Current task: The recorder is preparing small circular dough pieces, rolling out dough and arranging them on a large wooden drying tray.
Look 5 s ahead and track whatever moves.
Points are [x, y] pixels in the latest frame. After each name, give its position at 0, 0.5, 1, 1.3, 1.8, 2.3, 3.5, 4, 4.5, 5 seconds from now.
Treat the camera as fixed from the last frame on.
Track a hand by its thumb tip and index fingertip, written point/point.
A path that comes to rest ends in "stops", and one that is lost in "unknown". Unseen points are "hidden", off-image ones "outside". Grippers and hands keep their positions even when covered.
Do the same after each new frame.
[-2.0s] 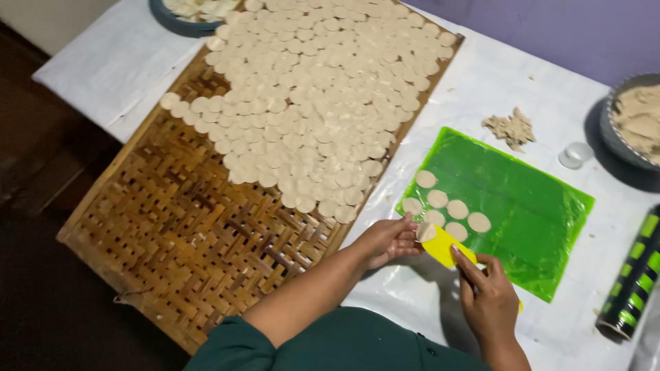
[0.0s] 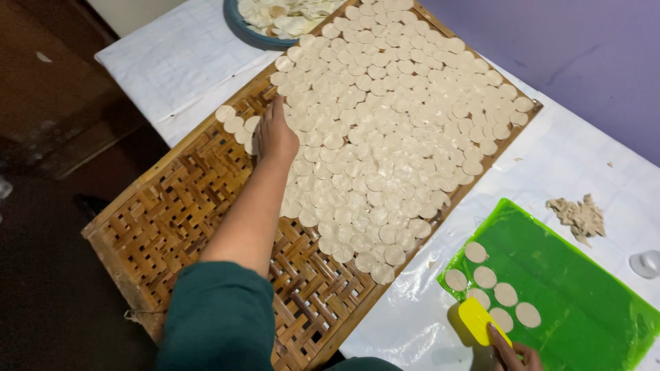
yellow spatula: [483, 324] [562, 349] [545, 344] [540, 340] [512, 328] [456, 316] [488, 325] [511, 326] [526, 331] [519, 319]
round dough piece: [528, 314] [528, 314] [528, 314] [532, 317] [501, 313] [435, 300] [327, 135] [332, 128] hidden hidden
left hand: [282, 132]/[278, 97] [429, 294]/[447, 269] [425, 302]/[441, 275] [424, 303]/[441, 278] [436, 288]/[444, 276] [435, 287]/[432, 285] [325, 152]/[338, 136] [322, 143]/[325, 123] [423, 284]/[437, 270] [435, 295]/[447, 282]
right hand: [496, 353]/[493, 333] outside/[573, 356] outside/[549, 345] [556, 370]/[545, 342] [525, 357]/[524, 335] [472, 347]/[465, 320] [503, 359]/[504, 336] [513, 360]/[517, 335] [539, 358]/[533, 336] [531, 348]/[521, 324]

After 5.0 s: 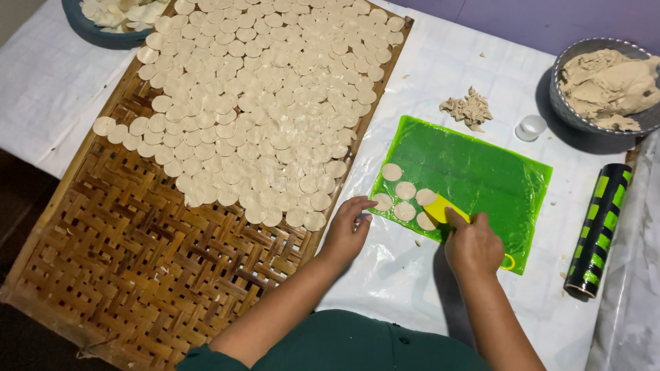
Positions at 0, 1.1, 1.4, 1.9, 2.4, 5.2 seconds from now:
yellow spatula: [443, 210] [415, 219] [436, 228] [435, 225] [431, 210] hidden
round dough piece: [426, 197] [273, 143] [250, 123] [225, 99] hidden hidden
round dough piece: [405, 191] [405, 191] [405, 191] [405, 191] [405, 191] [141, 133]
left hand: [369, 218]/[375, 203] [282, 148]/[275, 135] [244, 122]/[240, 104] [225, 127]/[220, 96] [341, 193]/[336, 165] [131, 132]/[129, 121]
right hand: [459, 229]/[447, 213] [434, 244]/[425, 220] [453, 250]/[446, 230] [452, 246]/[447, 226] [446, 224]/[435, 210] unknown

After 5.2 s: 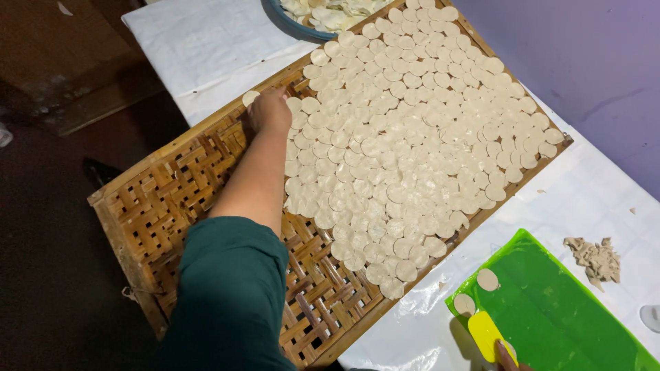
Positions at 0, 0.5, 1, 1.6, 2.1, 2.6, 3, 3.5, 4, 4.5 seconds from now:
yellow spatula: hidden [515, 310] [502, 298] [487, 298] [462, 299] [483, 310] [481, 322] [479, 318] [539, 363] outside
round dough piece: [488, 279] [488, 279] [488, 279] [469, 276] [416, 244] [275, 113] [272, 106] [272, 106] [274, 99] [274, 99]
left hand: [281, 97]/[284, 86] [371, 169]/[371, 144] [440, 293]/[453, 273] [435, 263]/[440, 264] [417, 243]/[417, 238] [275, 111]/[273, 106] [268, 102]/[269, 101] [271, 118]/[265, 86] [446, 295]/[463, 279] [449, 350]/[466, 337]

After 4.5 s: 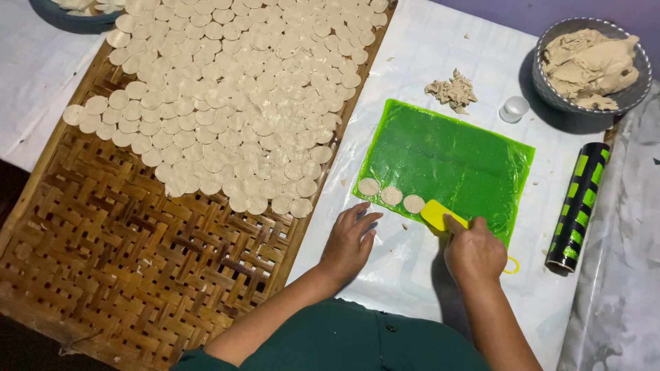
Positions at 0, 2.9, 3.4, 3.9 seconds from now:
yellow spatula: [440, 217] hidden [425, 204] [401, 215]
round dough piece: [414, 204] [86, 94] [92, 92] [92, 92]
left hand: [371, 234]/[378, 216] [112, 96]/[94, 81] [297, 177]/[299, 159] [331, 216]/[335, 200]

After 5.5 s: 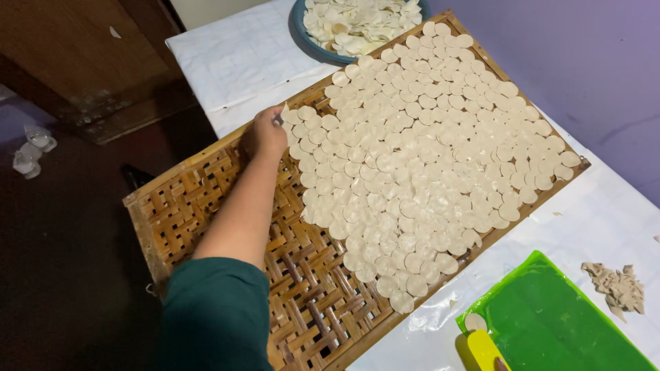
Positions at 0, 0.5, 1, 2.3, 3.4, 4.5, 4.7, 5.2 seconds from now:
yellow spatula: hidden hidden [487, 353] [482, 341] hidden [468, 354] [501, 350] [621, 333]
round dough piece: [475, 323] [475, 323] [475, 323] [466, 319] [303, 132] hidden hidden hidden
left hand: [277, 122]/[283, 111] [276, 117]/[285, 101] [315, 133]/[313, 110] [427, 313]/[433, 304] [301, 139]/[303, 128] [322, 141]/[325, 97] [412, 204]/[421, 170] [479, 340]/[485, 305]

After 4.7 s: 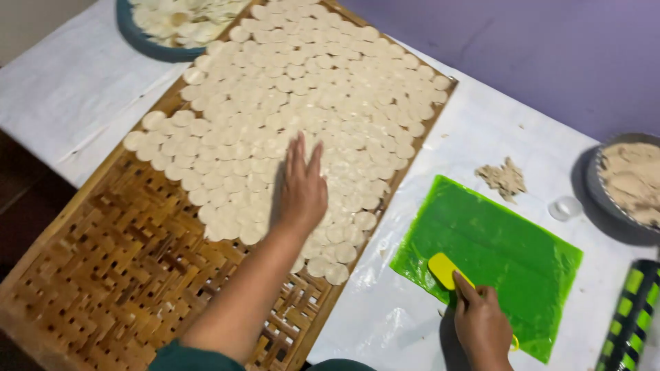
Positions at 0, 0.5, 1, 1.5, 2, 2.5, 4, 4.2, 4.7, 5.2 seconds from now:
yellow spatula: [448, 273] [532, 218] [522, 198] [508, 253] [505, 260] [496, 239] outside outside [654, 163] [644, 161]
pile of dough scraps: [502, 178] [502, 178] [509, 177] [491, 240] [475, 242] [469, 246] [481, 256] stops
gray bowl of dough: [631, 183] [631, 183] [631, 183] [631, 183] [631, 183] [631, 183] [631, 183] [631, 183] [657, 178] [657, 178]
left hand: [321, 177]/[316, 142] [422, 274]/[417, 242] [424, 273]/[416, 241] [422, 275]/[413, 244] [422, 279]/[413, 245] [425, 280]/[414, 245] [572, 213]/[562, 180] [607, 176]/[592, 145] [622, 182]/[613, 151] [624, 181]/[618, 152]
right hand: [459, 295]/[456, 275] [545, 223]/[549, 230] [517, 215]/[520, 195] [521, 291]/[518, 258] [536, 289]/[514, 259] [502, 257]/[495, 244] outside outside [648, 169]/[644, 176] [648, 163]/[636, 173]

